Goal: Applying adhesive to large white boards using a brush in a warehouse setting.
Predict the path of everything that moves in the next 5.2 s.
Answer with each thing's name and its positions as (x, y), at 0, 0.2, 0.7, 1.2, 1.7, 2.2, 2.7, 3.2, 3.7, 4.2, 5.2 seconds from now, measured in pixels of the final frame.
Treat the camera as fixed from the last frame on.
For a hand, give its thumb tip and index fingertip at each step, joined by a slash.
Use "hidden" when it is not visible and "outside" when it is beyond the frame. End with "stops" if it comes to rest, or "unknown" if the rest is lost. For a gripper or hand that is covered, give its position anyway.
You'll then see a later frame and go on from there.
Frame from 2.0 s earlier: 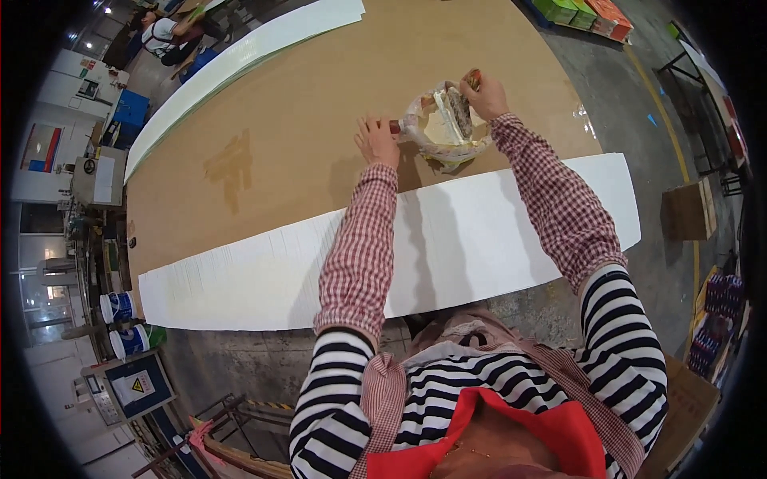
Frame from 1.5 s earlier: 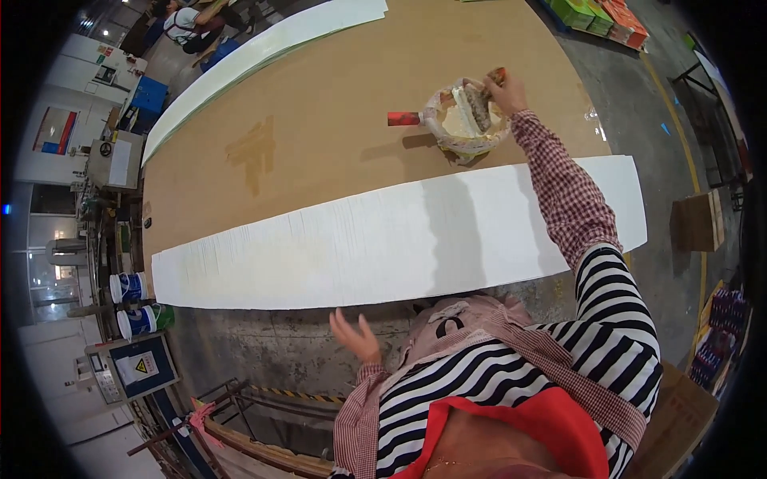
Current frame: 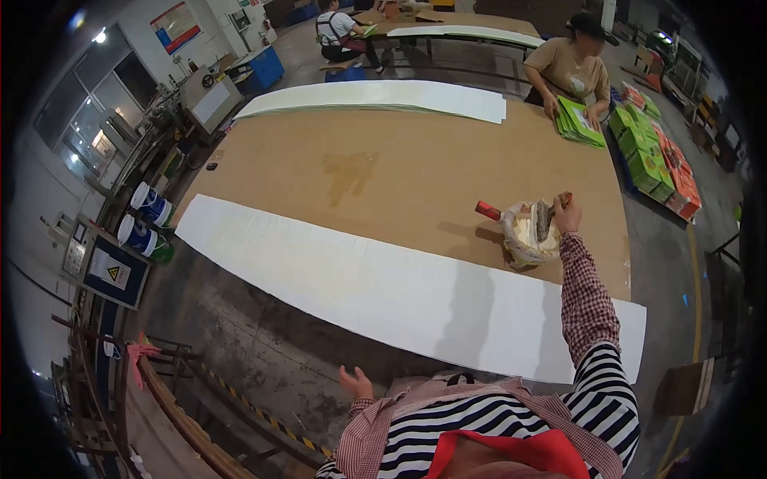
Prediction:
wide wooden-handled glue brush: (548, 216) (552, 215) (542, 199) (378, 282) (500, 316) (363, 273) (502, 310) (394, 293) (349, 270) (416, 284) (347, 277)
left hand: (356, 367)/(341, 365) (351, 362)/(338, 362) (316, 317)/(307, 319) (341, 318)/(327, 320) (333, 317)/(320, 316) (338, 318)/(324, 318) (340, 319)/(326, 319) (345, 317)/(329, 318) (348, 314)/(331, 313) (338, 315)/(323, 316) (330, 311)/(316, 311)
right hand: (555, 196)/(560, 200) (570, 197)/(576, 197) (570, 196)/(561, 196) (386, 282)/(389, 279) (507, 314)/(513, 314) (366, 273)/(369, 269) (502, 303)/(509, 302) (402, 297)/(405, 292) (352, 269)/(358, 265) (417, 272)/(422, 273) (351, 277)/(356, 272)

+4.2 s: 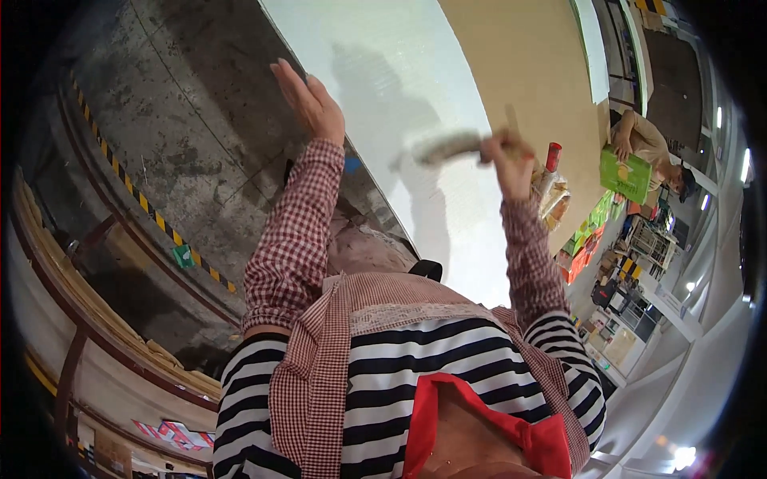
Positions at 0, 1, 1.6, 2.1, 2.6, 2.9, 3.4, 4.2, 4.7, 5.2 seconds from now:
wide wooden-handled glue brush: (465, 146) (399, 46) (399, 69) (449, 24) (370, 29) (389, 51) (380, 50) (417, 126) (425, 147) (437, 171)
left hand: (312, 74)/(285, 57) (303, 58)/(279, 42) stops
right hand: (483, 140)/(485, 147) (407, 53)/(419, 54) (411, 77)/(418, 80) (509, 41)/(490, 27) (383, 28)/(389, 32) (403, 54)/(405, 55) (397, 57)/(400, 59) (433, 140)/(435, 141) (440, 167)/(442, 170) (453, 193)/(454, 194)

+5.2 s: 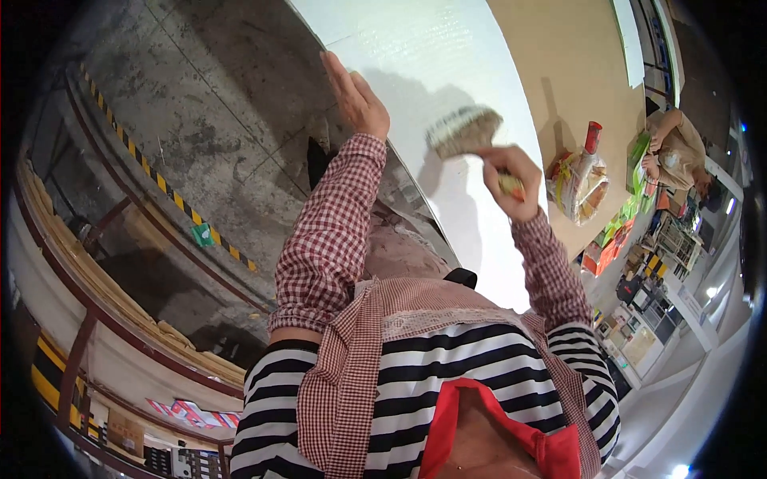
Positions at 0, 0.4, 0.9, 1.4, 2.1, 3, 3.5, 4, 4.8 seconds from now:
wide wooden-handled glue brush: (472, 140) (498, 46) (501, 112) (500, 130) (485, 58) (480, 17) (495, 66) (517, 122) (477, 23)
left hand: (354, 73)/(329, 53) (323, 51)/(288, 40) (309, 29)/(281, 20) (312, 29)/(282, 21) stops
right hand: (489, 165)/(491, 166) (538, 56)/(532, 52) (520, 108)/(520, 114) (518, 133)/(518, 137) (508, 71)/(509, 77) (508, 21)/(505, 25) (527, 75)/(524, 78) (550, 134)/(547, 131) (503, 22)/(496, 27)

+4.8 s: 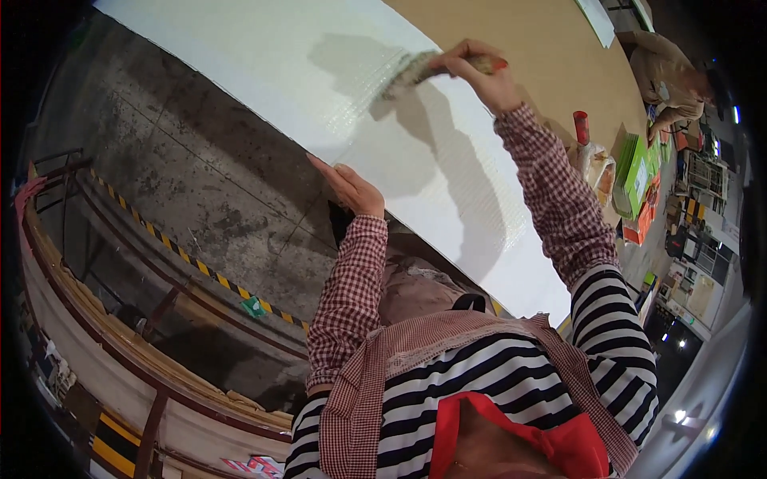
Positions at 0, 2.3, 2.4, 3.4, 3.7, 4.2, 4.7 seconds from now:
wide wooden-handled glue brush: (425, 69) (488, 140) (488, 138) (506, 159) (513, 213) (506, 228) (488, 230)
left hand: (338, 165)/(309, 158) (363, 192)/(331, 179) (368, 193)/(335, 180) (373, 191)/(341, 178) stops
right hand: (448, 60)/(444, 66) (520, 141)/(513, 143) (520, 138)/(512, 140) (537, 164)/(530, 167) (536, 197)/(531, 199) (511, 229)/(513, 229) (497, 235)/(499, 236)

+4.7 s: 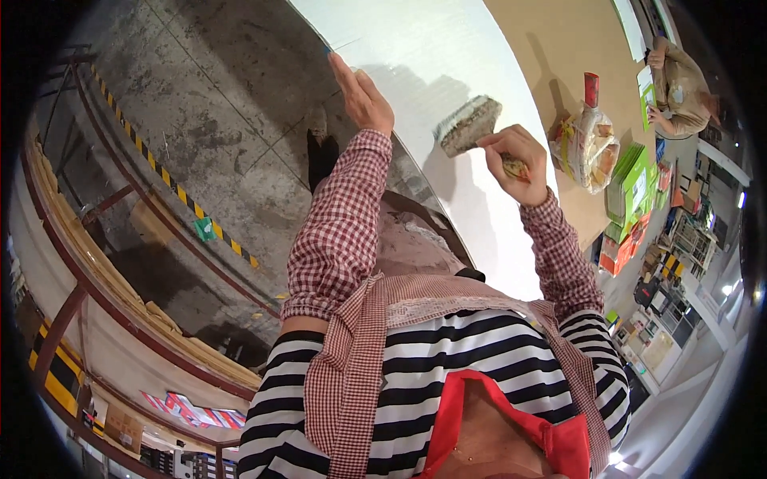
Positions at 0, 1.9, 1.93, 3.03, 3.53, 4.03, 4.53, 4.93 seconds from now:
wide wooden-handled glue brush: (478, 132) (471, 55) (466, 40) (504, 149) (504, 172) (523, 203) (634, 193) (607, 159)
right hand: (488, 140)/(489, 142) (491, 64)/(491, 64) (484, 43)/(487, 46) (517, 169)/(519, 174) (513, 192)/(513, 195) (531, 223)/(531, 225) (653, 206)/(651, 207) (622, 157)/(622, 157)

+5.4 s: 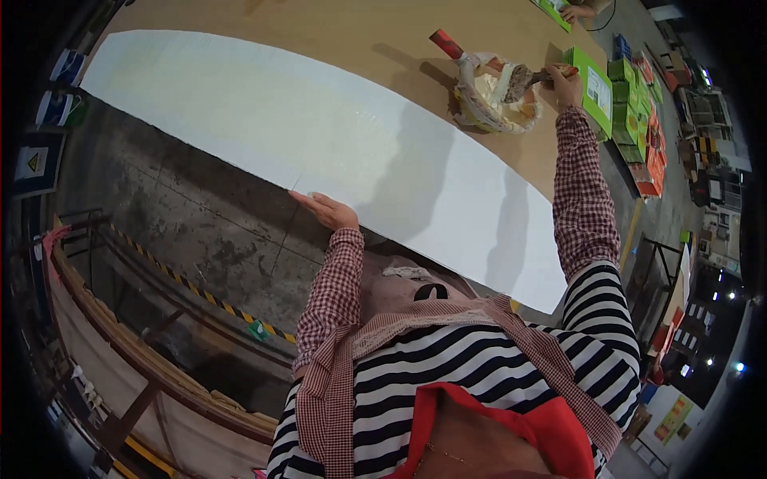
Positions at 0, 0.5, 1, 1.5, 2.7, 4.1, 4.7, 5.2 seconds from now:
wide wooden-handled glue brush: (525, 79) (523, 74) (507, 169) (472, 209) (437, 164) (466, 180) (516, 233) (463, 128)
left hand: (314, 193)/(290, 193) (310, 195)/(288, 194) (354, 215)/(328, 212) (355, 213)/(328, 210) (322, 197)/(300, 196) (324, 199)/(302, 198) (292, 182)/(271, 179) (296, 184)/(275, 184)
right hand: (548, 65)/(546, 65) (554, 70)/(556, 69) (549, 176)/(540, 173) (483, 210)/(487, 208) (450, 167)/(453, 165) (485, 176)/(486, 178) (533, 228)/(533, 232) (512, 125)/(495, 125)

